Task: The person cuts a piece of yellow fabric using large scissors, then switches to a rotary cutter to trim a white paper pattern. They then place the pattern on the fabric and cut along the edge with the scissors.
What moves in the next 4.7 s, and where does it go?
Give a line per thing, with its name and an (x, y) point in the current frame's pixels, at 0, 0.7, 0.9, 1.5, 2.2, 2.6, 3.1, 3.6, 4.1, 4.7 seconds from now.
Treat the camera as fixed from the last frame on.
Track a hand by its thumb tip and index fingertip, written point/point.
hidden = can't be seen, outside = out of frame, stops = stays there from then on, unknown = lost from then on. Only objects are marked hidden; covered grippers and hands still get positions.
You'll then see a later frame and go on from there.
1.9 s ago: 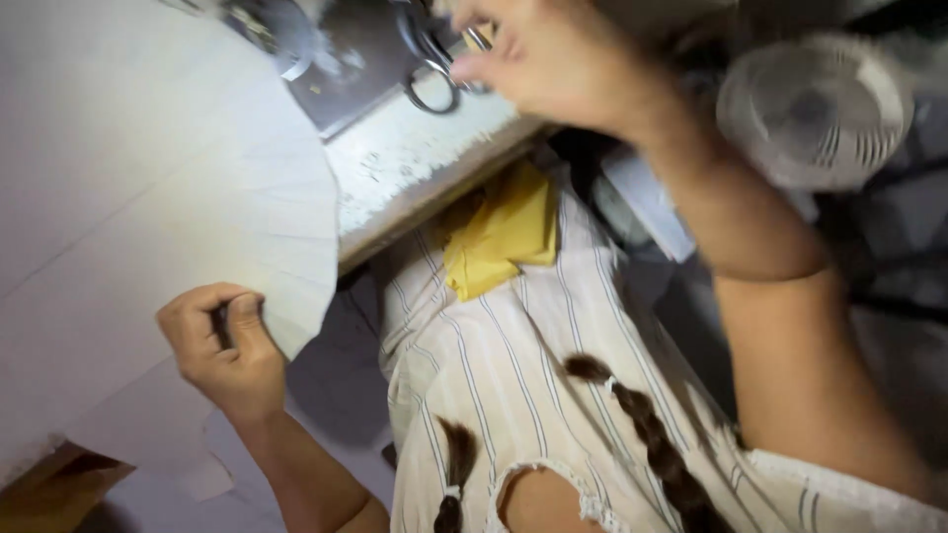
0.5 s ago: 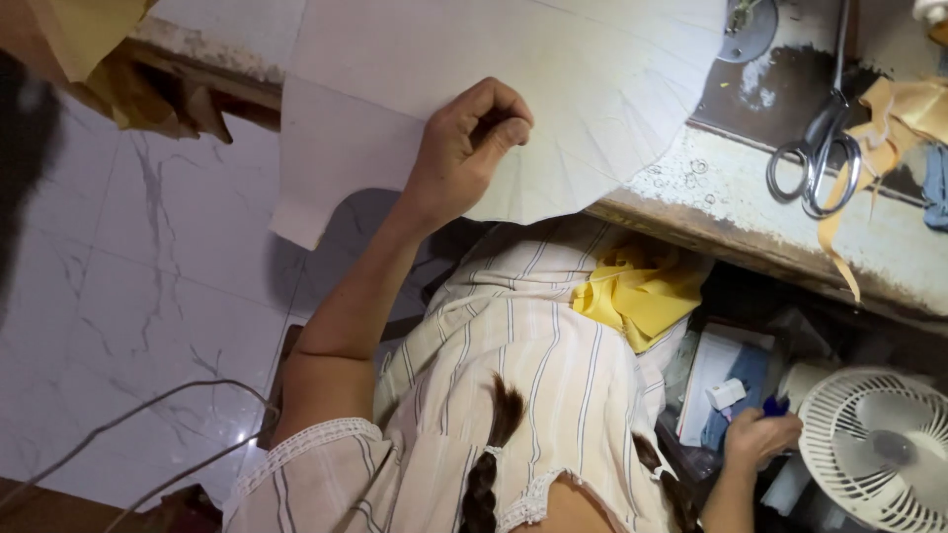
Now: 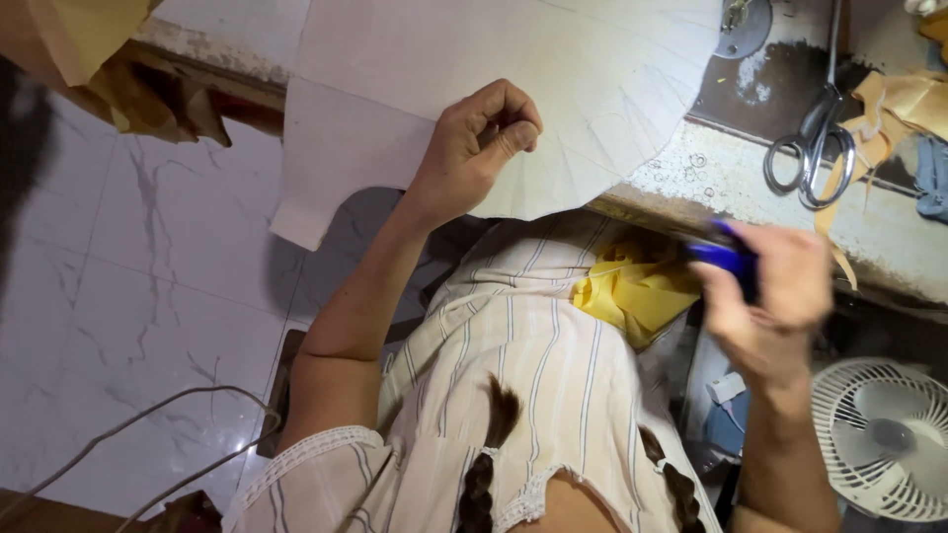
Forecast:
blue thread snips: (723, 258) (581, 175) (555, 155) (598, 202) (698, 199) (638, 170) (646, 140) (734, 179) (640, 153) (779, 151)
left hand: (532, 128)/(531, 137) (530, 117)/(529, 128) (532, 120)/(529, 130) (530, 110)/(528, 124) (566, 135)/(582, 155) (576, 115)/(571, 133) (576, 99)/(574, 119) (594, 100)/(604, 122) (598, 103)/(601, 119) (635, 284)/(640, 298)
right hand: (704, 256)/(733, 227) (572, 192)/(596, 160) (558, 178)/(581, 157) (605, 218)/(623, 202) (682, 212)/(704, 176) (632, 189)/(652, 159) (638, 152)/(668, 141) (719, 192)/(749, 161) (634, 175)/(664, 149) (755, 155)/(790, 134)

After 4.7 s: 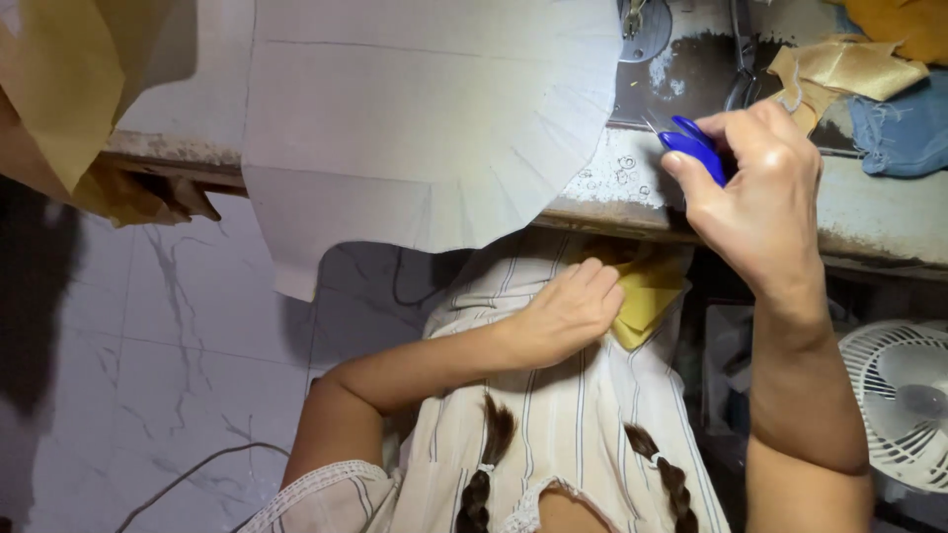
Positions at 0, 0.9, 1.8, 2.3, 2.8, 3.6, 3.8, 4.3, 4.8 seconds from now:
blue thread snips: (692, 148) (678, 184) (580, 194) (525, 177) (642, 169) (632, 161) stops
white pleated pattern piece: (422, 104) (386, 93) (395, 96) stops
left hand: (596, 293)/(602, 306) (452, 170)/(442, 146) (468, 161)/(476, 170) (482, 153)/(476, 173) (529, 130)/(525, 144) (505, 131)/(514, 140) (546, 147)/(530, 125) (516, 132)/(517, 144) (531, 139)/(536, 143)
right hand: (671, 156)/(698, 131) (659, 195)/(679, 170) (566, 213)/(576, 175) (534, 192)/(545, 178) (630, 182)/(651, 157) (618, 177)/(645, 145) stops

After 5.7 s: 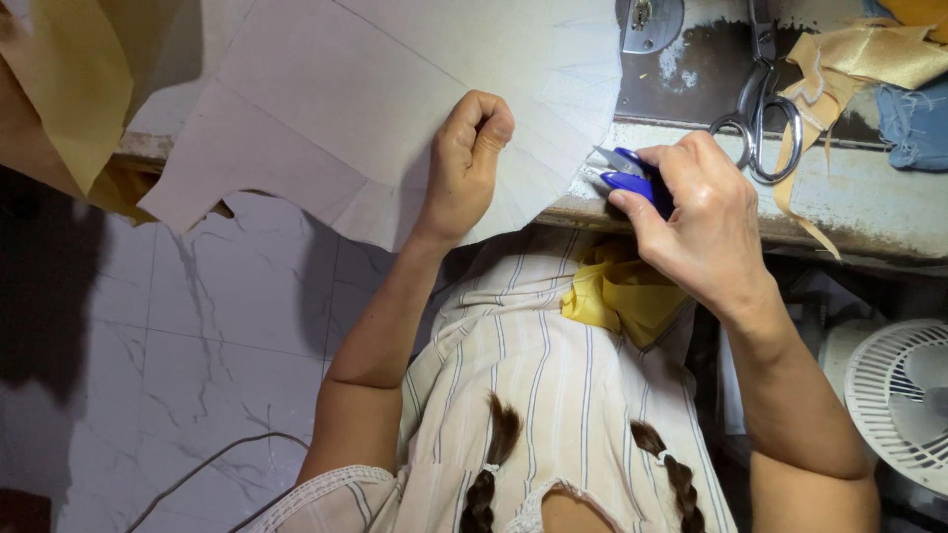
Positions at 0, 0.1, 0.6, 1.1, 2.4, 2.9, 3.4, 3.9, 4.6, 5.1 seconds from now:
blue thread snips: (633, 178) (621, 191) (590, 205) (654, 179) (674, 200) (693, 210) (704, 219) (709, 216) (684, 168) (619, 126)
white pleated pattern piece: (397, 92) (397, 92) (397, 92) (397, 92) (441, 51) (465, 54) (456, 77) (459, 59) (454, 67) (454, 67)
left hand: (503, 116)/(503, 136) (509, 112)/(524, 119) (528, 132)/(524, 152) (580, 308)/(600, 311) (584, 122)/(600, 69) (494, 178)/(501, 169) (524, 145)/(524, 53) (499, 155)/(522, 97) (547, 93)/(569, 98) (568, 73)/(570, 84)
right hand: (620, 193)/(641, 158) (611, 209)/(628, 169) (587, 221)/(603, 188) (638, 191)/(669, 159) (661, 211)/(684, 180) (674, 217)/(698, 186) (679, 228)/(705, 196) (683, 225)/(711, 186) (665, 179)/(687, 140) (611, 144)/(640, 115)

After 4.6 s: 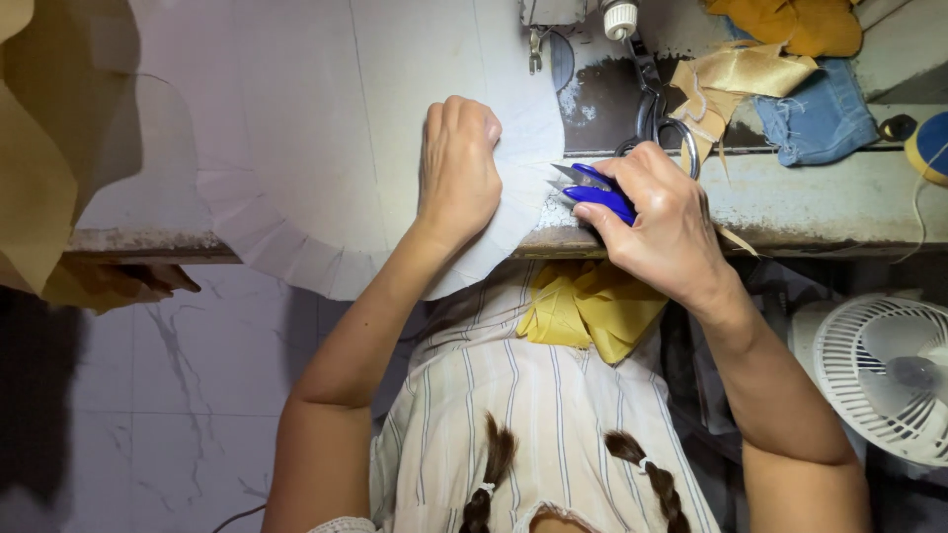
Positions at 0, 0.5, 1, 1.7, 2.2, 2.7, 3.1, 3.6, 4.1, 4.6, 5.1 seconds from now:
blue thread snips: (597, 192) (536, 161) (610, 150) (610, 185) (524, 189) (616, 176) (621, 193) (526, 230) (535, 212) (625, 215) (599, 238)
left hand: (467, 141)/(488, 143) (479, 123)/(483, 131) (498, 163)/(496, 171) (470, 177)/(493, 176) (488, 155)/(491, 177) (499, 182)/(496, 191) (485, 182)/(497, 197) (478, 171)/(476, 191) (487, 202)/(487, 218) (567, 333)/(565, 347) (463, 230)/(479, 232)
right hand: (583, 204)/(594, 168) (532, 179)/(552, 149) (598, 160)/(612, 130) (596, 199)/(608, 162) (525, 210)/(538, 181) (601, 187)/(619, 158) (608, 204)/(624, 175) (522, 247)/(535, 216) (527, 225)/(544, 205) (611, 223)/(628, 193) (587, 244)/(599, 215)

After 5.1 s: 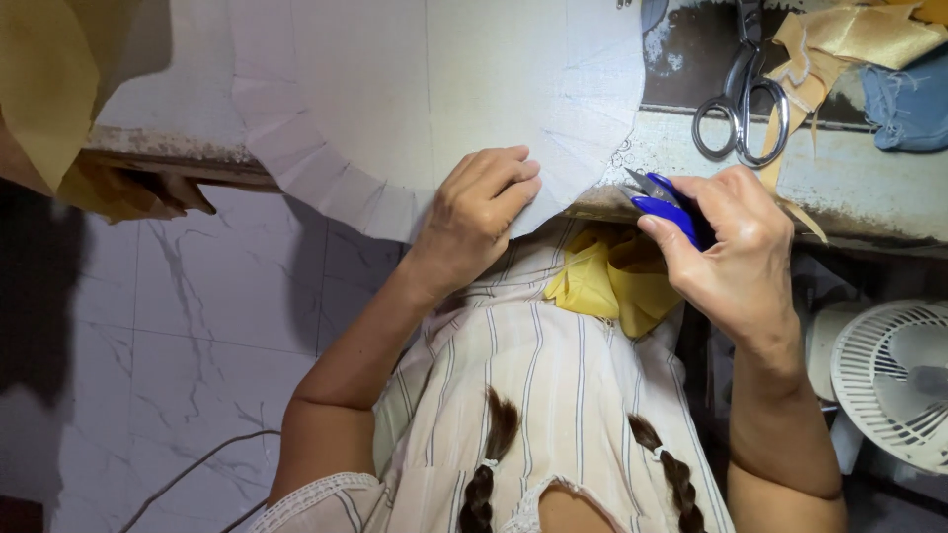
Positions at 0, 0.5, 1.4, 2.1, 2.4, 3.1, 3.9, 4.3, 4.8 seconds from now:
blue thread snips: (664, 207) (667, 208) (566, 149) (645, 174) (637, 184) (531, 161) (785, 111) (821, 89) (832, 113)
white pleated pattern piece: (430, 86) (426, 76) (423, 52) stops
yellow fabric panel with white backing: (47, 81) (47, 81) (47, 81) (47, 81) (47, 81) (47, 81) (47, 81) (47, 81) (158, 17)
left hand: (516, 182)/(536, 185) (494, 157)/(550, 150) (534, 107)/(544, 124) (517, 160)/(533, 171) (504, 157)/(527, 167) (505, 131)/(512, 150) (613, 321)/(588, 320) (406, 235)/(402, 240) unknown
right hand: (648, 213)/(670, 182) (650, 214)/(672, 183) (559, 170)/(587, 141) (636, 185)/(654, 151) (628, 195)/(648, 164) (536, 182)/(563, 164) (763, 107)/(802, 74) (796, 96)/(855, 54) (506, 236)/(510, 141)

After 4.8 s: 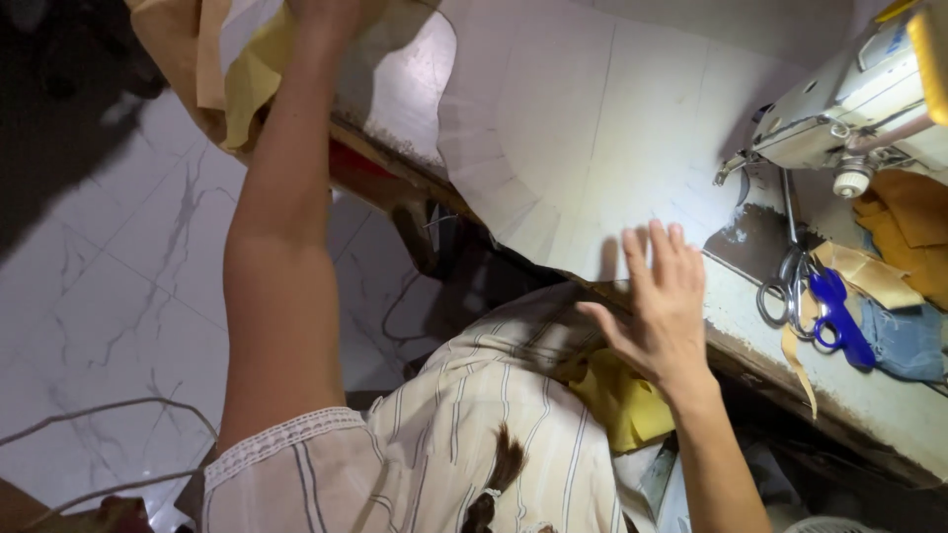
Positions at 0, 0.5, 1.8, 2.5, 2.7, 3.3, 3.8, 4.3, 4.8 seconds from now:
white pleated pattern piece: (600, 118) (496, 183) hidden outside outside outside outside outside hidden
yellow fabric panel with white backing: (389, 44) (497, 44) (558, 75) (546, 97) (541, 100) (516, 150) (535, 166) (503, 159) (518, 159)
right hand: (581, 302)/(625, 232) (541, 263)/(518, 216) (646, 198)/(632, 178) (647, 204)/(624, 170) (643, 202)/(625, 180) (644, 231)/(645, 217) (686, 221)/(702, 214) (760, 285)/(777, 266) (823, 319)/(828, 284)

